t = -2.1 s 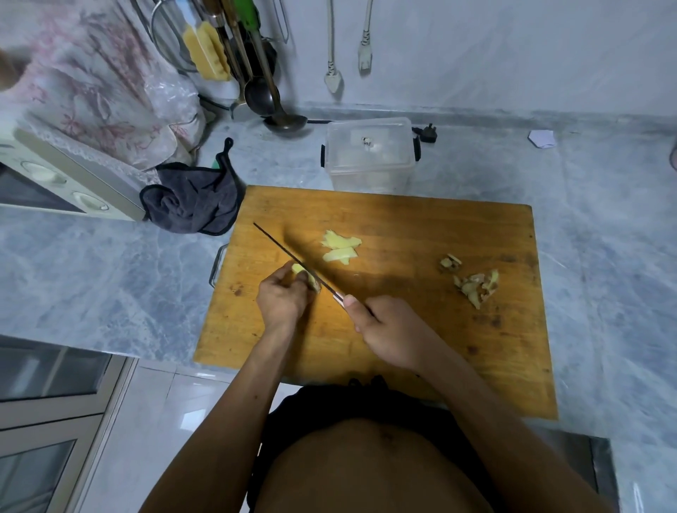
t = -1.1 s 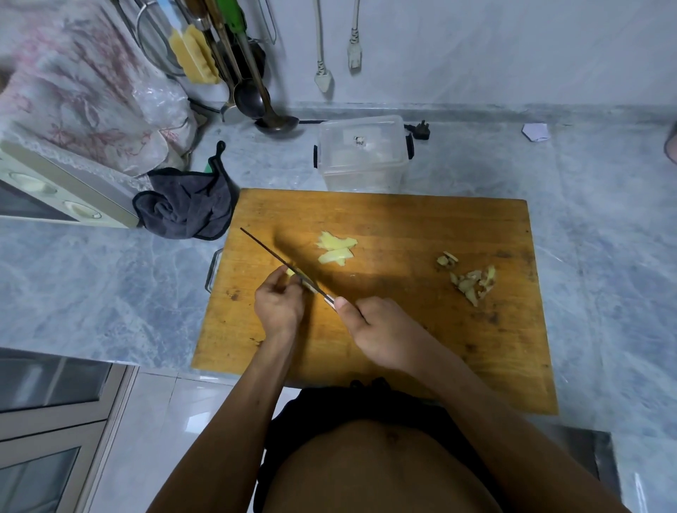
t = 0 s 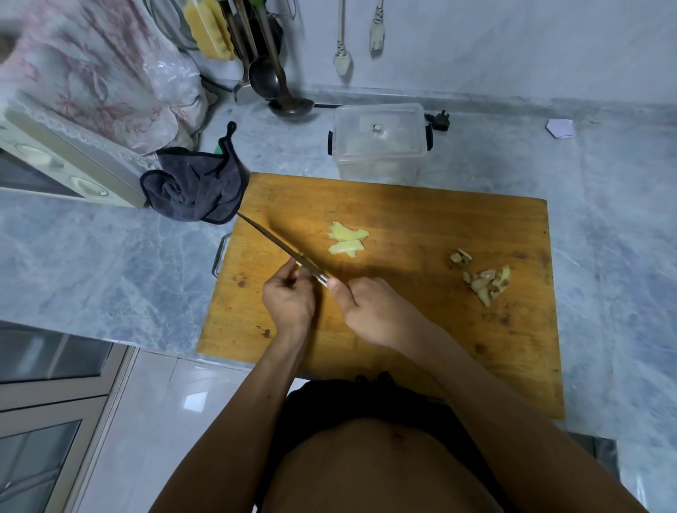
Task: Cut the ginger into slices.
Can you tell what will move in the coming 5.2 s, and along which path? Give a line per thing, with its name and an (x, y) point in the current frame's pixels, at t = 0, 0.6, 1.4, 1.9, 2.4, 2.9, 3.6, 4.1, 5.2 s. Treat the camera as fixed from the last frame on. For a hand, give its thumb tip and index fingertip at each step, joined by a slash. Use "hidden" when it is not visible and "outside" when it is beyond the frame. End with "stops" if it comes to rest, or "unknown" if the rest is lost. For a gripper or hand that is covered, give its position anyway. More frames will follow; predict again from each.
kitchen knife with dark handle: (292, 254) (299, 255) (317, 251) (298, 265) (290, 262) (291, 263) (294, 262) (298, 264) (297, 269)
right hand: (328, 276)/(348, 317) (336, 276)/(354, 319) (352, 273)/(370, 314) (341, 289)/(364, 326) (329, 285)/(348, 322) (330, 284)/(355, 323) (330, 286)/(349, 325) (336, 290)/(347, 325) (341, 294)/(364, 333)

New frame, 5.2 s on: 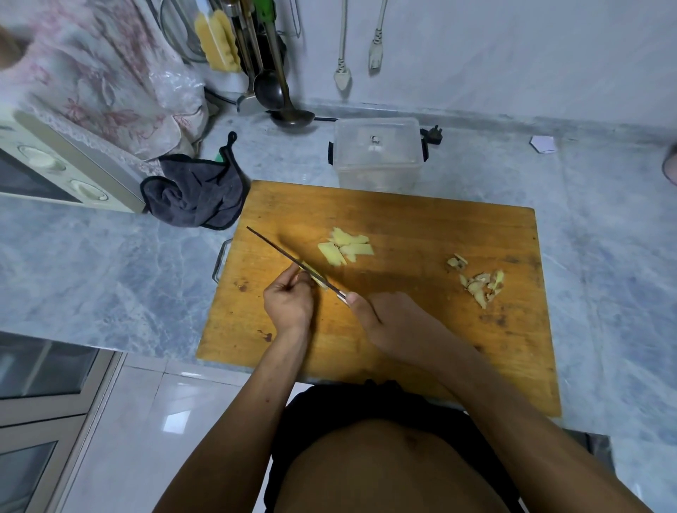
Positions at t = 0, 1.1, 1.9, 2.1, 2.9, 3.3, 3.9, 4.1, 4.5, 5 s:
kitchen knife with dark handle: (305, 269) (305, 264) (303, 265) (300, 262) (301, 262) (315, 256) (306, 265) stops
right hand: (348, 293)/(370, 331) (344, 289)/(362, 329) (338, 285)/(365, 327) (333, 284)/(359, 325) (335, 285)/(350, 326) (346, 278)/(360, 323) (345, 290)/(366, 333) (342, 293)/(363, 332) (341, 294)/(359, 333) (341, 290)/(355, 329)

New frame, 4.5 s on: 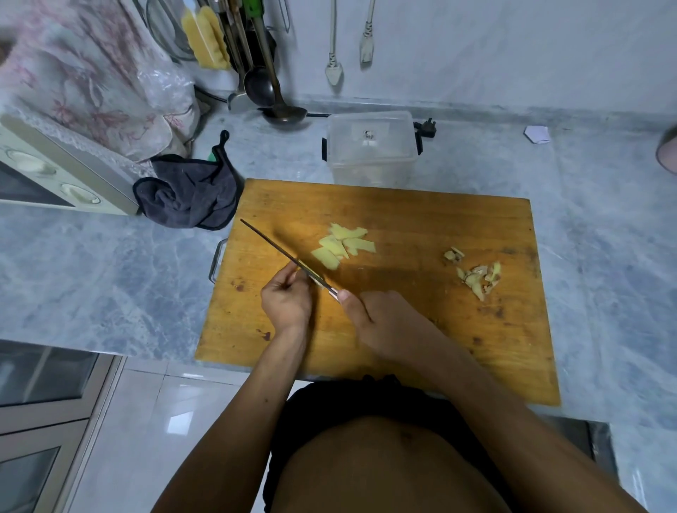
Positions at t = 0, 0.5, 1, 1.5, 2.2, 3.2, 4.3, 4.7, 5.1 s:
kitchen knife with dark handle: (297, 263) (298, 262) (293, 256) (297, 267) (321, 256) (302, 265) (314, 256) (312, 259) (312, 264)
left hand: (307, 270)/(307, 266) (302, 272)/(303, 263) (301, 273)/(302, 264) (296, 287)/(303, 277) (305, 271)/(299, 264) (306, 287)/(301, 271) (309, 277)/(302, 265) stops
right hand: (339, 290)/(357, 329) (339, 287)/(354, 325) (328, 277)/(350, 322) (333, 292)/(358, 334) (357, 276)/(366, 322) (343, 291)/(366, 330) (348, 267)/(360, 320) (348, 271)/(362, 323) (350, 285)/(361, 331)

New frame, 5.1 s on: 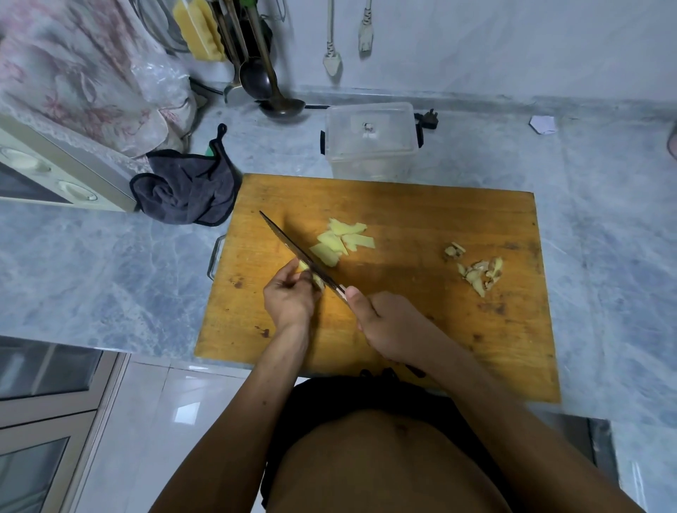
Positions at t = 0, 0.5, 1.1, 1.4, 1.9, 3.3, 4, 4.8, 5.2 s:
kitchen knife with dark handle: (309, 262) (308, 266) (317, 256) (313, 269) (302, 272) (299, 266) (298, 260) (295, 256) (311, 269)
right hand: (347, 283)/(359, 329) (345, 290)/(360, 335) (356, 283)/(366, 329) (355, 293)/(364, 337) (342, 297)/(358, 339) (339, 296)/(353, 338) (334, 285)/(351, 328) (330, 280)/(351, 323) (348, 294)/(362, 335)

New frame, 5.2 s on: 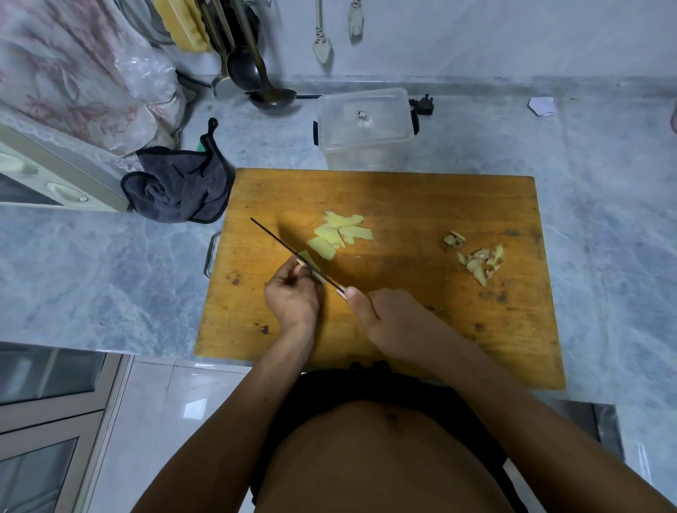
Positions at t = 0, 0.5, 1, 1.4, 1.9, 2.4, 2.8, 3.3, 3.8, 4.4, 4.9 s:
kitchen knife with dark handle: (307, 263) (302, 263) (309, 259) (290, 255) (321, 246) (316, 266) (314, 268) (313, 269) (313, 264) (310, 261) (305, 256)
left hand: (305, 272)/(307, 257) (304, 273)/(308, 265) (306, 273)/(306, 261) (299, 281)/(308, 272) (305, 269)/(298, 260) (306, 272)/(299, 259) (305, 271)/(297, 259) (305, 270)/(298, 258) (308, 271)/(301, 257) (308, 270)/(305, 258) (309, 271)/(309, 260)
right hand: (346, 288)/(362, 328) (340, 286)/(357, 330) (347, 281)/(375, 323) (328, 274)/(347, 315) (359, 263)/(372, 308) (360, 289)/(378, 329) (361, 293)/(374, 334) (359, 292)/(374, 332) (358, 287)/(372, 328) (354, 286)/(367, 327) (342, 277)/(356, 322)

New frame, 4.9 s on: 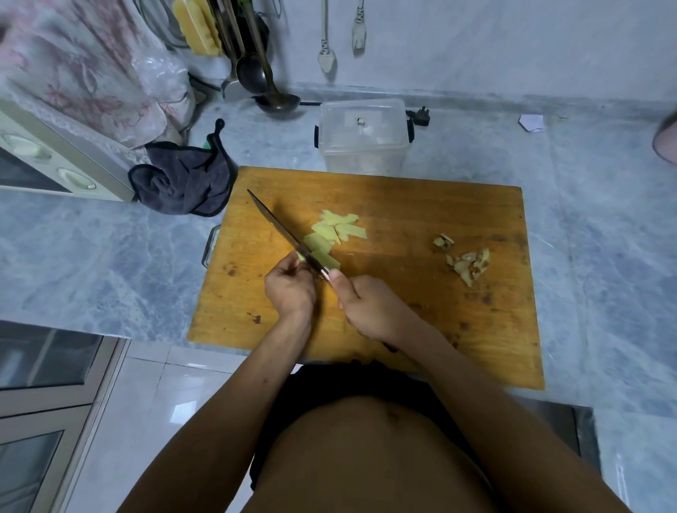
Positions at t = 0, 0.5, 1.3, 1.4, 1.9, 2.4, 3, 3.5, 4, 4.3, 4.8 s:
kitchen knife with dark handle: (297, 245) (301, 258) (296, 247) (292, 241) (297, 249) (292, 245) (302, 243) (306, 247) (303, 251) stops
peeled ginger piece: (306, 262) (301, 262) (303, 260) (303, 259) (303, 260) (303, 262) (297, 266) (281, 272) (290, 269) (305, 272) (304, 267)
left hand: (302, 265)/(303, 255) (297, 265)/(299, 254) (298, 265)/(304, 254) (299, 265)/(303, 253) (301, 265)/(306, 255) (299, 265)/(304, 255) (292, 265)/(289, 260) (284, 281)/(283, 262) (294, 272)/(290, 270) (305, 272)/(306, 266) (300, 272)/(292, 255)
right hand: (331, 267)/(343, 312) (339, 284)/(349, 329) (330, 274)/(347, 317) (325, 265)/(344, 306) (330, 276)/(347, 316) (326, 272)/(342, 307) (337, 261)/(345, 302) (339, 262)/(346, 306) (337, 268)/(343, 312) (335, 274)/(343, 317) (337, 271)/(346, 320)

